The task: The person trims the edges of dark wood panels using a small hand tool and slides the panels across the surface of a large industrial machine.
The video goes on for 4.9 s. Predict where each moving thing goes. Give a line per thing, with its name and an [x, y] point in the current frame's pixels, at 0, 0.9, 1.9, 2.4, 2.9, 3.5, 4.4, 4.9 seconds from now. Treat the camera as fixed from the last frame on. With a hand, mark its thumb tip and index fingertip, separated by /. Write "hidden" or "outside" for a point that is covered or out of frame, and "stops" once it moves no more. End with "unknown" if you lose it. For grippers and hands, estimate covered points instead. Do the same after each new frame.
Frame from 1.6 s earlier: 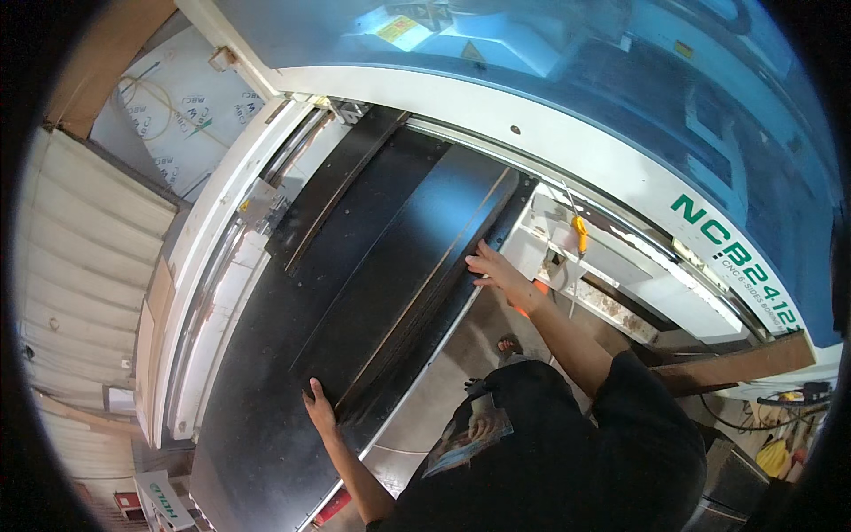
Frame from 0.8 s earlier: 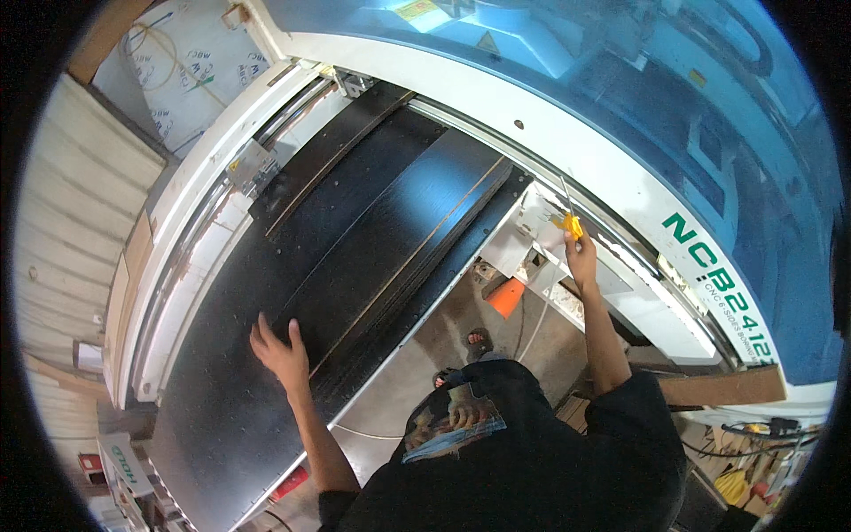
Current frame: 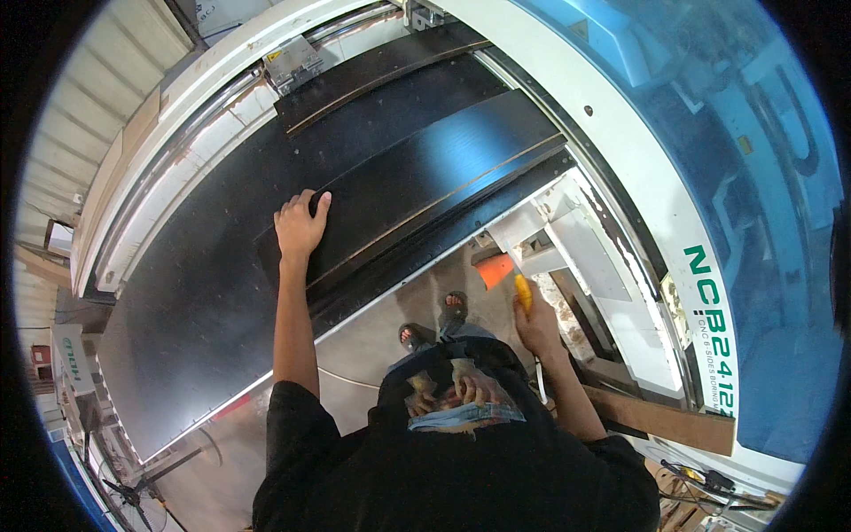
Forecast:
yellow air blow gun: [523, 289] [570, 258] [465, 190] [456, 190] [484, 218] [498, 270] [550, 231] [542, 238]
long dark wood panel: [406, 186] [412, 179] [413, 159] [420, 163] [415, 160] [418, 159] [419, 161] [426, 164]
left hand: [327, 195]/[311, 193] [325, 196]/[310, 195] [453, 109]/[437, 106] [458, 112]/[436, 116] [446, 109]/[436, 117] [446, 110]/[435, 118] [446, 113]/[437, 120] [454, 115]/[437, 121]
right hand: [514, 300]/[522, 284] [558, 264]/[557, 265] [456, 184]/[485, 185] [447, 190]/[477, 189] [473, 219]/[477, 217] [494, 272]/[498, 276] [533, 234]/[529, 244] [527, 239]/[526, 253]

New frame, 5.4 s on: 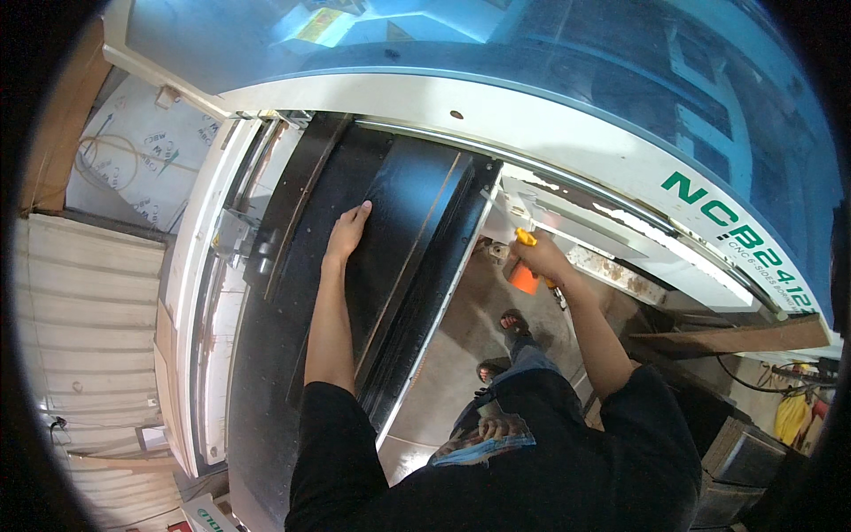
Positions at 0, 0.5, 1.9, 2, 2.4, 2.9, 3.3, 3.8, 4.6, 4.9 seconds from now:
yellow air blow gun: [525, 238] [508, 302] [334, 391] [310, 403] [295, 333] [366, 299] [432, 183] [479, 237] [472, 197] [450, 214]
long dark wood panel: [376, 259] [376, 276] [338, 353] [327, 360] [343, 340] [361, 317] [390, 285] [398, 268] [416, 275] [421, 281]
stack of long dark wood panels: [410, 274] [410, 274] [356, 402] [350, 407] [366, 385] [378, 357] [407, 313] [427, 286] [456, 298] [457, 302]
left hand: [367, 201]/[363, 206] [369, 205]/[365, 210] [327, 395]/[316, 390] [325, 396]/[314, 393] [328, 392]/[319, 391] [326, 396]/[319, 392] [333, 388]/[324, 384] [347, 246]/[334, 236] [383, 235]/[379, 240] [338, 220]/[318, 207]
right hand: [511, 248]/[515, 259] [500, 314]/[505, 322] [363, 372]/[376, 365] [336, 383]/[347, 373] [323, 310]/[329, 302] [400, 294]/[419, 283] [444, 198]/[459, 204] [476, 258]/[490, 260] [473, 218]/[491, 223] [453, 233]/[473, 221]

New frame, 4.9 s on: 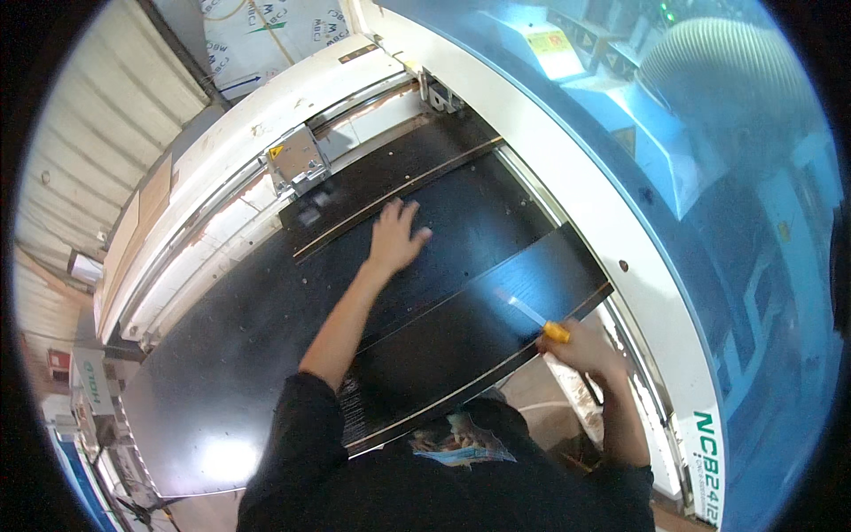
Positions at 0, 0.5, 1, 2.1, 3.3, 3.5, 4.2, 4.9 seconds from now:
yellow air blow gun: [556, 332] [503, 368] [494, 390] [628, 372] [617, 386] stops
short dark wood panel: [388, 180] [385, 197] [286, 283] [226, 406] [214, 403] stops
long dark wood panel: [472, 339] [472, 339] [472, 339] [472, 339] [399, 240] [387, 218] [389, 185] [399, 174]
left hand: [427, 233]/[414, 204] [382, 228]/[366, 204] [281, 272]/[260, 256] [236, 412]/[221, 403] [305, 309]/[290, 284] [313, 298]/[295, 273] [332, 260]/[317, 237] [343, 243]/[328, 222]
right hand: [542, 344]/[556, 338] [487, 379]/[505, 382] [479, 409]/[496, 399] [621, 366]/[635, 363] [430, 269]/[437, 234] [430, 235]/[428, 199] [443, 187]/[446, 156] [440, 187]/[469, 154]

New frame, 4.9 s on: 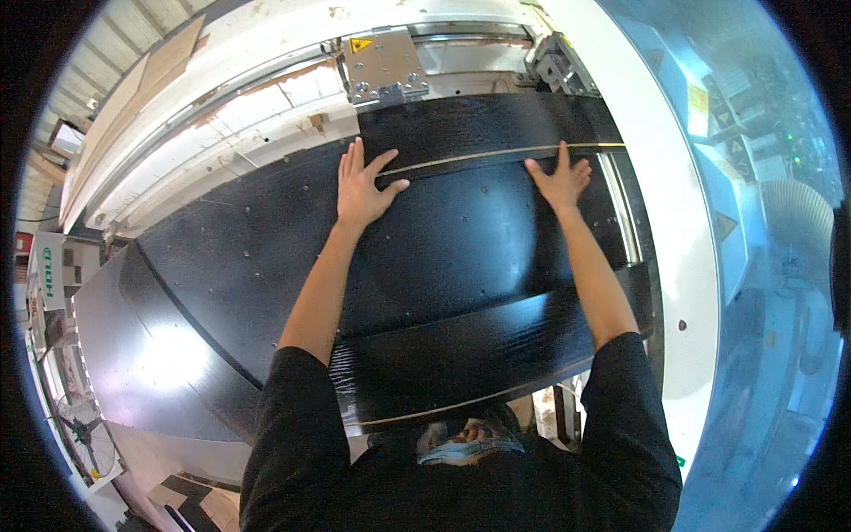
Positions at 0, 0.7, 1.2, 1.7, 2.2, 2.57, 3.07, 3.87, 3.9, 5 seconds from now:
long dark wood panel: [489, 129] [485, 126] [477, 129] [487, 126] [500, 128] [629, 199] stops
left hand: [404, 183]/[394, 151] [409, 180]/[376, 143] [408, 181]/[372, 149] [407, 183]/[370, 151] [400, 178]/[366, 144] [387, 242]/[373, 206] [567, 456]/[567, 425] [521, 494]/[482, 480] [522, 494]/[480, 479] [523, 511]/[489, 482]

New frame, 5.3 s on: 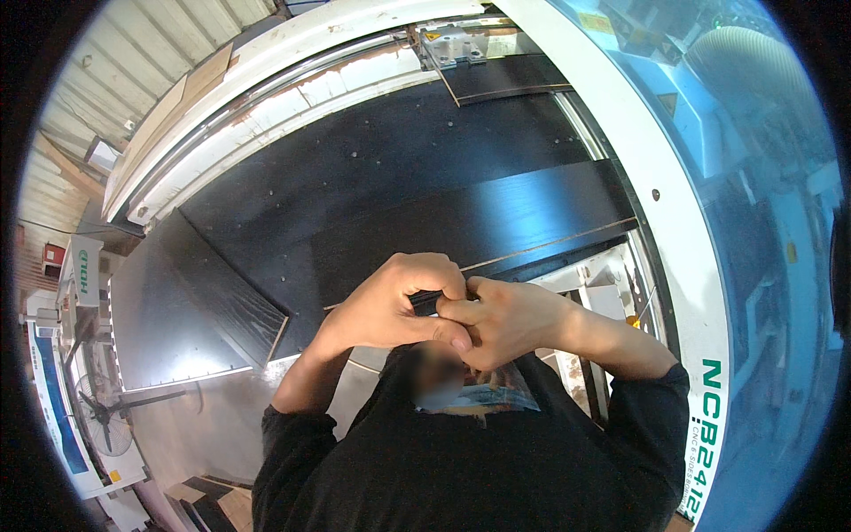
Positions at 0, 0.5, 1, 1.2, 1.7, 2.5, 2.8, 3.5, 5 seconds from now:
left hand: [470, 349]/[445, 311] [461, 298]/[401, 287] [432, 245]/[429, 284] [432, 257]/[429, 238] [473, 281]/[437, 285] [480, 288]/[422, 276] [501, 300]/[437, 281] [490, 329]/[431, 294] [527, 328]/[517, 277]
right hand: [452, 338]/[470, 329] [428, 324]/[445, 319] [426, 326]/[447, 311] [428, 325]/[451, 308] [440, 338]/[464, 321] [445, 341]/[471, 325] [439, 352]/[466, 332] [445, 356]/[467, 342] [463, 354]/[474, 345]

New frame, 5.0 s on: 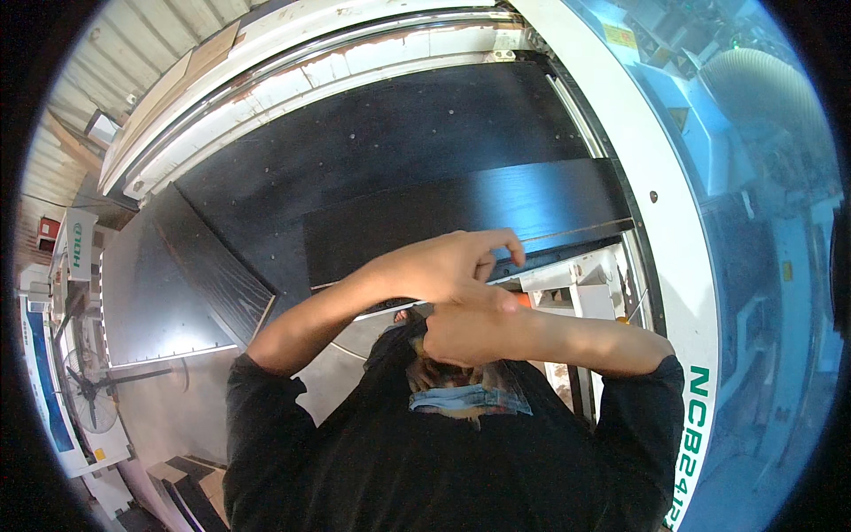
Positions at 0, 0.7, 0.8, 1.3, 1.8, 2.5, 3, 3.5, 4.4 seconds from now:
left hand: [514, 318]/[508, 267] [449, 291]/[475, 268] [452, 289]/[473, 270] [455, 290]/[470, 260] [441, 292]/[457, 263] [424, 272]/[463, 226] [435, 273]/[468, 214] [443, 251]/[464, 224] [481, 333]/[483, 237]
right hand: [448, 343]/[460, 333] [422, 365]/[449, 334] [417, 363]/[450, 332] [425, 355]/[457, 340] [409, 348]/[435, 334] [388, 320]/[412, 313] [389, 309]/[412, 303] [394, 300]/[415, 295] [406, 302]/[414, 285]

